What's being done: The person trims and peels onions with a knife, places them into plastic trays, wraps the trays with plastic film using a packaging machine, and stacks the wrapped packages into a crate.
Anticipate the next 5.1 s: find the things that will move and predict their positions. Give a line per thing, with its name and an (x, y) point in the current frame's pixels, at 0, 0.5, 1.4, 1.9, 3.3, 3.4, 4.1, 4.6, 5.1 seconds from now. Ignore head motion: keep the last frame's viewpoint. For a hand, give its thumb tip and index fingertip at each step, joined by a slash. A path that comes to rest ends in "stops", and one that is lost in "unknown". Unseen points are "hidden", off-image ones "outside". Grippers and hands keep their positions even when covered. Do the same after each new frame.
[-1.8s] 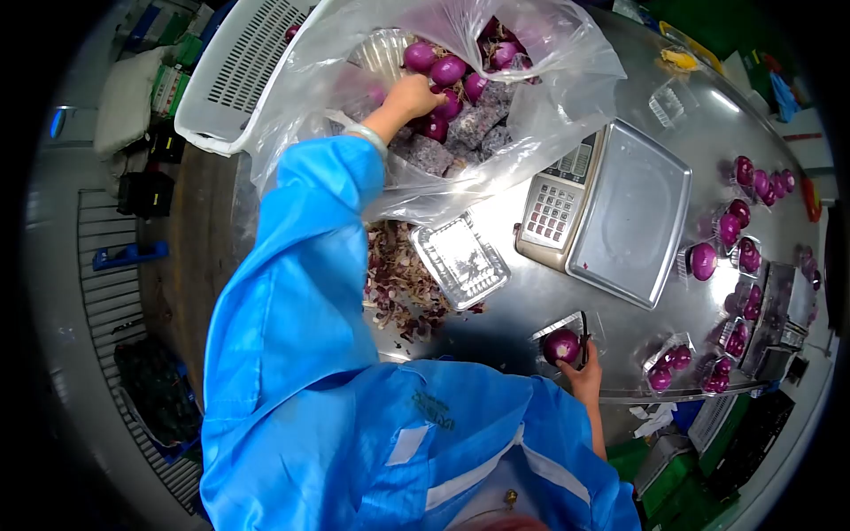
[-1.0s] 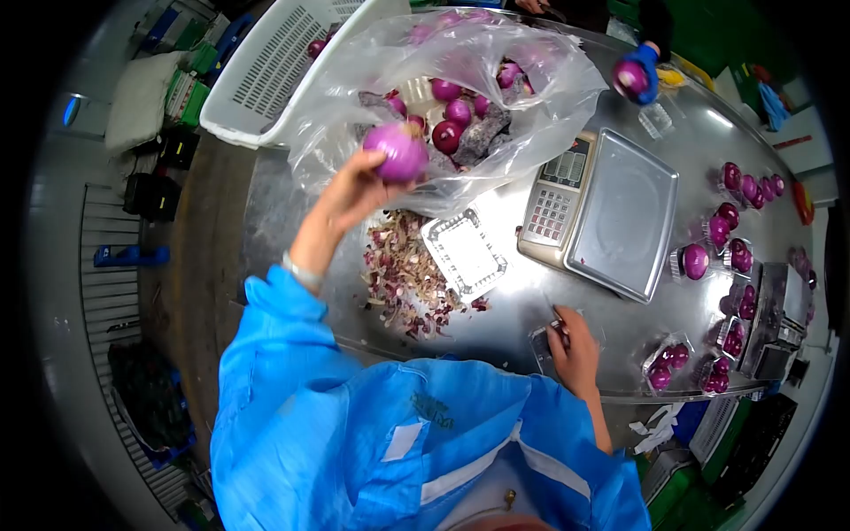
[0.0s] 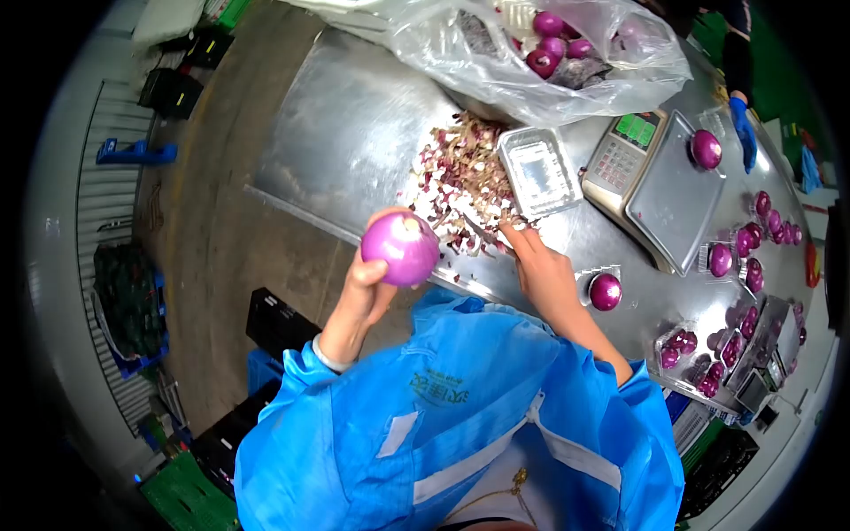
curved knife with yellow handle: (502, 244) (453, 267) (518, 252) (494, 273) (643, 298) (648, 292) (697, 334) (737, 376) (726, 358)
dark red onion: (604, 291) (604, 291) (604, 291) (604, 291) (628, 300) (632, 302) (690, 327) (743, 328) (747, 314)
light purple onion: (400, 248) (415, 276) (455, 264) (450, 272) (608, 302) (611, 304) (680, 319) (736, 312) (742, 299)
clear plastic tray: (599, 287) (599, 287) (599, 287) (599, 287) (599, 287) (599, 287) (669, 316) (734, 315) (742, 306)
left hand: (384, 261)/(408, 210) (366, 259)/(451, 258) (429, 267)/(473, 245) (423, 276)/(474, 256) (598, 317)/(622, 295) (605, 317)/(618, 283) (676, 326)/(671, 287) (742, 311)/(732, 311) (745, 301)/(737, 281)
right hand: (524, 261)/(506, 228) (483, 266)/(461, 234) (476, 265)/(482, 235) (514, 275)/(490, 242) (632, 308)/(641, 295) (635, 308)/(645, 297) (689, 342)/(692, 330) (738, 367)/(742, 365) (722, 353)/(727, 349)

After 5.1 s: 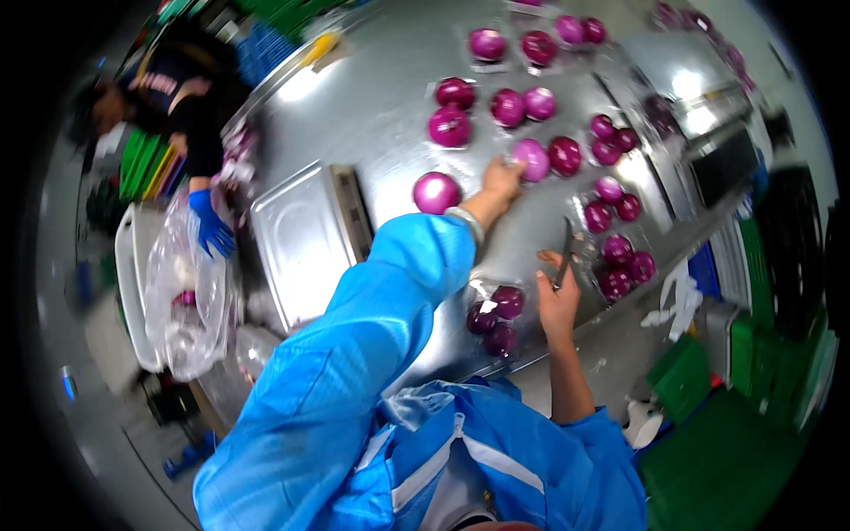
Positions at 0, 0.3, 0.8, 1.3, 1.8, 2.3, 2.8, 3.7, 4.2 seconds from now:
curved knife with yellow handle: (563, 265) (538, 278) (385, 335) (291, 410) (361, 393) (309, 397) (283, 383) (255, 390) (229, 441)
clear plastic tray: hidden hidden (267, 346) (263, 349) (401, 341) (388, 368) stops
deep purple onion: hidden hidden hidden hidden hidden hidden hidden (158, 369) (218, 447)
left hand: (528, 160)/(504, 153) (402, 237)/(403, 245) (278, 378)/(276, 377) (257, 391)/(254, 392) (234, 405)/(217, 390) (194, 332)/(193, 328) (175, 309)/(177, 306) (151, 377)/(154, 353) (206, 451)/(216, 430)
right hand: (544, 274)/(549, 256) (515, 286)/(516, 264) (377, 347)/(373, 331) (292, 417)/(286, 403) (356, 405)/(359, 391) (312, 400)/(304, 389) (287, 390)/(280, 380) (264, 398)/(249, 386) (233, 434)/(216, 431)

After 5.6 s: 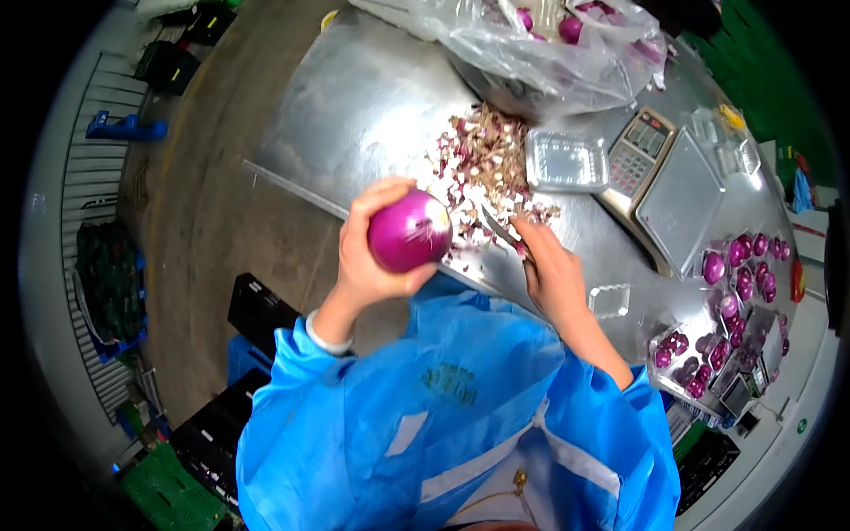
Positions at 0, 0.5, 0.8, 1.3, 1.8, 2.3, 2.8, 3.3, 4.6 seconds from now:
curved knife with yellow handle: (514, 243) (516, 227) (605, 224) (526, 234) (582, 237) (637, 331) (679, 207) (648, 48) (713, 85)
deep purple onion: (409, 231) (470, 207) (474, 221) (497, 230) (541, 242) (622, 323) (612, 307) stops
large clear plastic bag of onions: (538, 46) (538, 46) (538, 46) (538, 46) (538, 46) (538, 46) (568, 35) (560, 36) (609, 47)
left hand: (437, 266)/(400, 193) (407, 193)/(486, 187) (437, 206)/(489, 193) (489, 251)/(491, 180) (557, 287)/(554, 224) (548, 57)/(547, 31) outside outside outside
right hand: (529, 253)/(515, 222) (480, 237)/(507, 196) (573, 208)/(584, 195) (552, 237)/(544, 201) (549, 275)/(556, 213) (614, 325)/(635, 322) (649, 203)/(650, 190) (630, 58)/(633, 37) (693, 64)/(693, 69)

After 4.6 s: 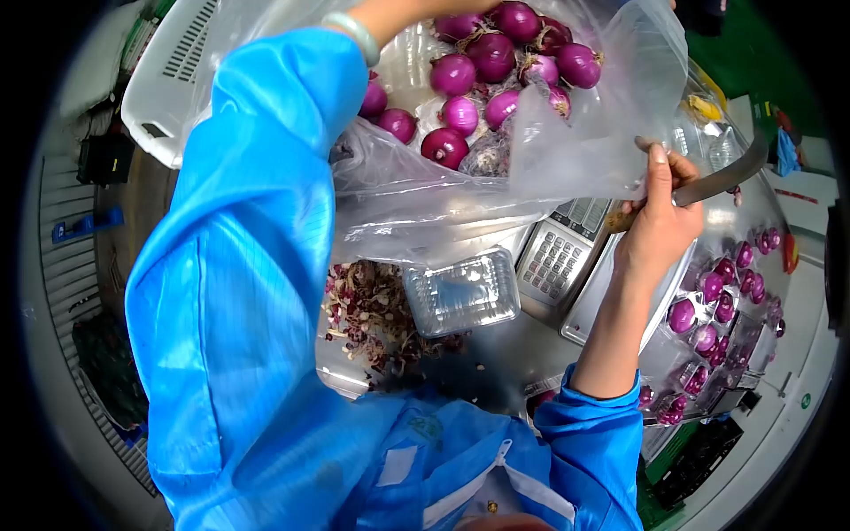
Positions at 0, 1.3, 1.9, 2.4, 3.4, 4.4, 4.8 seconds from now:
curved knife with yellow handle: (691, 192) (390, 429) (369, 472) (391, 437) (368, 493) (366, 471) (377, 472)
glossy purple onion: hidden (364, 449) (314, 481) (286, 489) (288, 492) (322, 472) (294, 468)
large clear plastic bag of onions: (491, 126) (433, 108) stops
left hand: (493, 7)/outside (338, 456)/(358, 408) (292, 498)/(314, 441) (297, 505)/(273, 456) (317, 502)/(251, 473) (284, 471)/(333, 448) (302, 489)/(272, 436)
right hand: (656, 149)/(653, 153) (358, 433)/(367, 416) (400, 468)/(359, 463) (405, 445)/(374, 432) (347, 492)/(331, 481) (394, 468)/(359, 459) (390, 471)/(355, 466)

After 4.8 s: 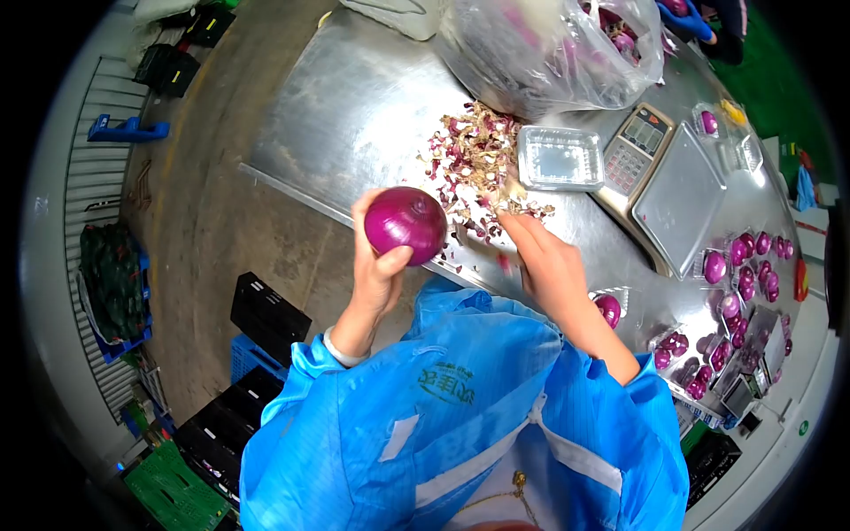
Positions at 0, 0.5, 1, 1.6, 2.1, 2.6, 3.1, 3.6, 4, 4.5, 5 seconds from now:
curved knife with yellow handle: (511, 242) (543, 248) (658, 353) (640, 318) (702, 345) (704, 357) (713, 332) (642, 266) (611, 264) (616, 222) (631, 211)
clear plastic tray: (610, 307) (610, 307) (610, 307) (602, 311) (678, 321) (705, 328) stops
deep purple onion: (606, 311) (606, 311) (617, 319) (596, 313) (674, 314) (706, 320) stops
glossy purple onion: (405, 226) (493, 245) (643, 331) (623, 310) (692, 328) (710, 337) stops
clear plastic tray: hidden hidden hidden hidden hidden hidden (552, 151) (553, 157) (561, 155) (568, 158) (574, 155)
left hand: (413, 247)/(385, 194) (514, 288)/(464, 207) (610, 331)/(628, 314) (608, 311)/(589, 304) (691, 324)/(675, 303) (708, 332)/(704, 325) (569, 194)/(563, 186) (560, 206)/(553, 183) (570, 202)/(548, 176) (574, 195)/(560, 182) (571, 189)/(562, 178)
right hand: (519, 254)/(497, 216) (535, 254)/(517, 234) (646, 340)/(659, 331) (632, 314)/(638, 309) (702, 339)/(701, 334) (711, 345)/(711, 348) (701, 329)/(714, 319) (628, 276)/(641, 258) (594, 270)/(607, 254) (606, 237)/(611, 219) (612, 210)/(612, 196)

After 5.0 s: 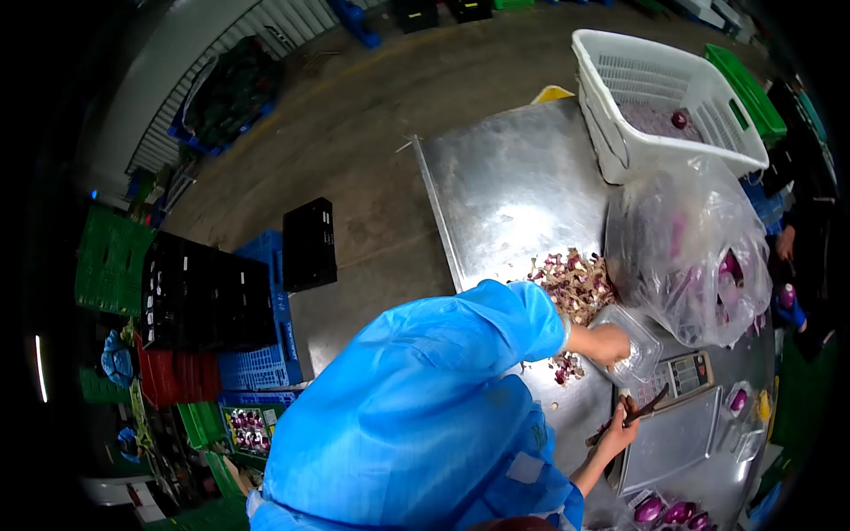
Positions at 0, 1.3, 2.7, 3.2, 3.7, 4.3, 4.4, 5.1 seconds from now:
curved knife with yellow handle: (632, 417) (711, 294) (599, 367) (583, 365) (580, 404) (563, 391) (580, 387) (585, 407)
bright purple onion: hidden hidden (602, 360) (571, 307) (555, 342) (541, 361) (532, 333) (564, 385)
clear plastic tray: (630, 350) hidden (569, 462) stops
large clear plastic bag of onions: (688, 252) (697, 257) (683, 271) stops
left hand: (608, 371)/(609, 359) (674, 315)/(679, 312) (600, 367)/(621, 343) (568, 303)/(583, 286) (554, 320)/(574, 335) (534, 349)/(561, 339) (530, 348)/(550, 302) (550, 412)/(583, 361)
right hand: (621, 406)/(629, 398) (705, 305)/(713, 296) (610, 384)/(629, 354) (560, 362)/(602, 339) (581, 396)/(597, 377) (567, 404)/(583, 377) (568, 407)/(585, 379) (556, 410)/(587, 380)

